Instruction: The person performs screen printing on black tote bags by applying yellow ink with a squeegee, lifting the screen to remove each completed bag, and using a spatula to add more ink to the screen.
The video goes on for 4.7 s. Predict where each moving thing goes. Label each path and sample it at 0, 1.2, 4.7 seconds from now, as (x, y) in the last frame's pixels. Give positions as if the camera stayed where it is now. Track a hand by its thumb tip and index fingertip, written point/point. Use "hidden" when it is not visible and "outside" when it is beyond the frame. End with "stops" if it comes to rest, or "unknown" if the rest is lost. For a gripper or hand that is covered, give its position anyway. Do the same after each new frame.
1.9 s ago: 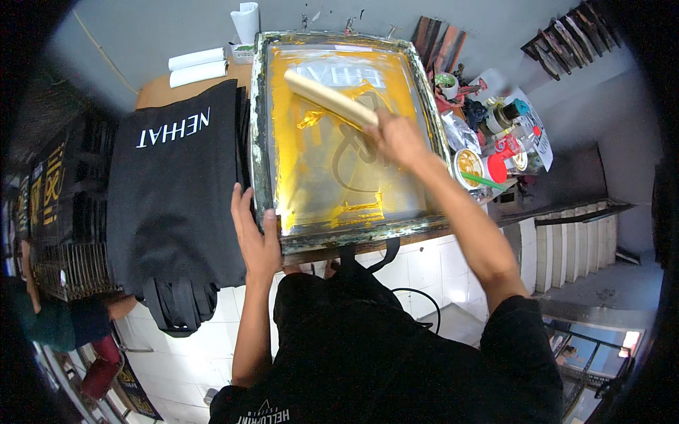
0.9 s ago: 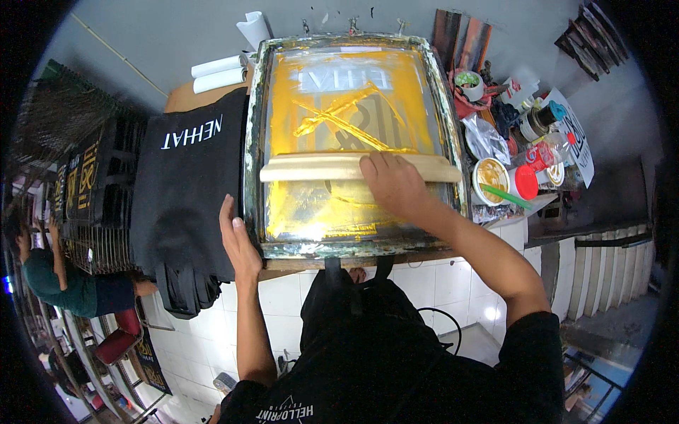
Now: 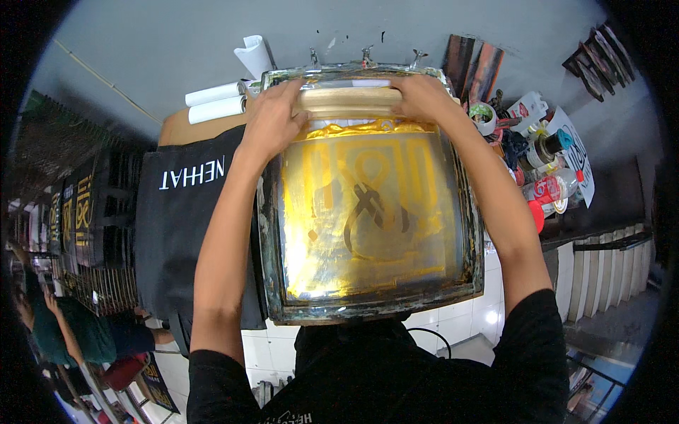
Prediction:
wooden squeegee with red blade: (350, 102) (365, 170) hidden
black NEHHAT tote bag: (186, 228) (186, 228) (317, 221)
left hand: (305, 105)/(300, 85) (316, 180)/(308, 169) (419, 260)/(399, 227)
right hand: (393, 108)/(395, 88) (403, 182)/(431, 165) unknown

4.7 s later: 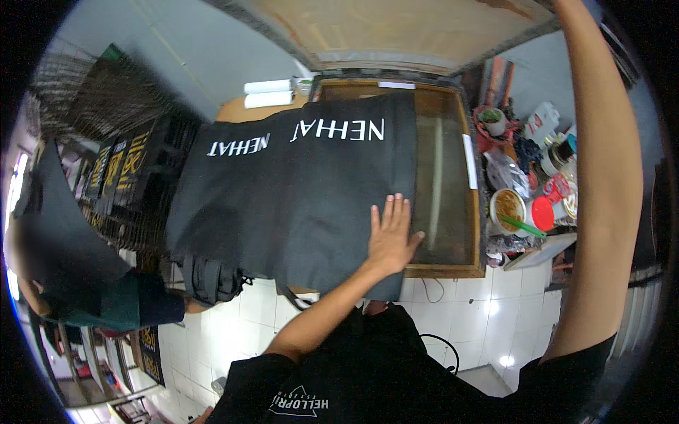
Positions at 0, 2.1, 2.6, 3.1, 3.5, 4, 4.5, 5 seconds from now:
wooden squeegee with red blade: hidden hidden hidden outside outside outside outside (404, 110)
hinged screen printing frame: hidden hidden hidden (379, 15) (377, 13) (376, 10) (369, 15) (378, 141)
black NEHHAT tote bag: (334, 191) (386, 183) (392, 177) (392, 179) (389, 176) (389, 177) (393, 175) (381, 179)
left hand: (421, 232)/(404, 200) (452, 129)/(420, 93) (462, 189)/(458, 141) (467, 188)/(458, 139) (427, 108)/(402, 84) (425, 112)/(400, 90) (425, 98)/(400, 79) (292, 198)/(320, 208)

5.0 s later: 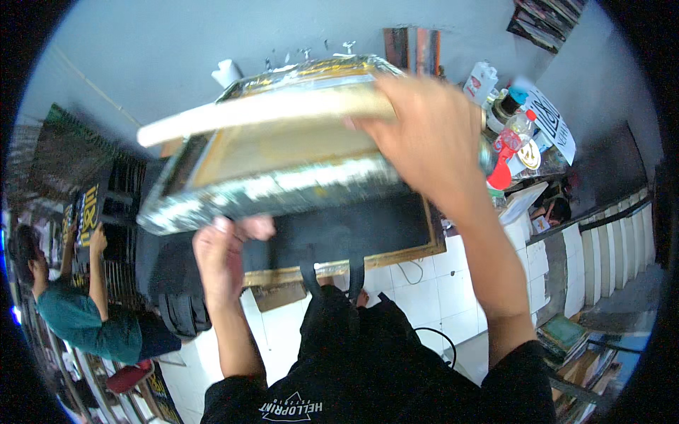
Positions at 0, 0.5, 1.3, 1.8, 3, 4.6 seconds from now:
wooden squeegee with red blade: (302, 108) (328, 210) (315, 152) (304, 89) (302, 111) (328, 239)
hinged screen printing frame: (302, 143) (321, 168) stops
left hand: (220, 221)/(252, 224) (291, 274)/(303, 270) (293, 285)/(304, 277) (287, 287)/(309, 284) (263, 123)/(255, 119) (270, 273)/(210, 239)
right hand: (362, 118)/(384, 101) (362, 216)/(362, 199) (346, 150)/(345, 142) (331, 93)/(332, 79) (327, 117)/(349, 101) (375, 237)/(375, 224)

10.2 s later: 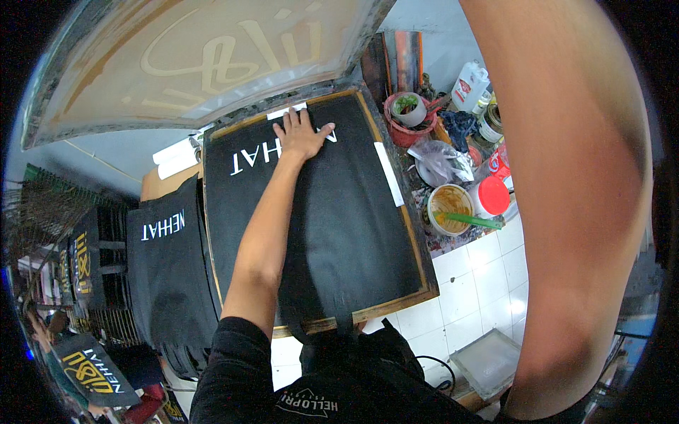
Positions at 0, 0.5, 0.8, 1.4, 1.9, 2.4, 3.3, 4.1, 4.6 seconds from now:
wooden squeegee with red blade: hidden hidden (239, 241) (307, 278) (317, 300) (298, 247) (269, 173) (175, 177) (218, 197)
hinged screen printing frame: hidden hidden (269, 212) (304, 201) (307, 203) (307, 208) stops
green spatula: (469, 219) (469, 219) (469, 219) (469, 219) (469, 219) (469, 219) (469, 219) (455, 220) (491, 215)
left hand: (335, 126)/(303, 108) (248, 108)/(258, 92) (220, 328)/(245, 315) (273, 323)/(294, 321) (250, 325)/(271, 324) (251, 328)/(273, 331) (238, 216)/(227, 191) (191, 225)/(186, 211) (225, 236)/(224, 216)

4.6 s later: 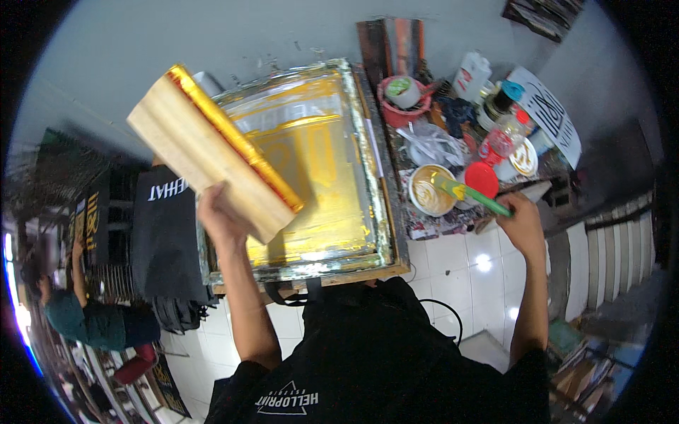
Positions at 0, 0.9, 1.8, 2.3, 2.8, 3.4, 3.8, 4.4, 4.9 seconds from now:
wooden squeegee with red blade: (215, 154) (217, 147) (209, 129) (208, 136) (135, 188) (161, 163) (198, 191) (213, 194) (220, 174)
green spatula: (472, 195) (348, 214) (277, 165) (229, 120) (304, 137) (309, 149) (308, 139) (296, 148) (281, 183)
left hand: (216, 186)/(219, 172) (219, 170)/(223, 155) (231, 183)/(231, 173) (227, 189)/(226, 174) (164, 216)/(162, 210) (187, 174)/(181, 159) (208, 174)/(215, 160) (213, 168)/(221, 158) (217, 151)/(222, 146)
right hand: (497, 216)/(497, 206) (382, 247)/(383, 248) (309, 210)/(312, 214) (273, 174)/(281, 177) (334, 158)/(333, 143) (342, 175)/(343, 164) (341, 152)/(348, 162) (327, 146)/(338, 159) (321, 181)/(344, 198)

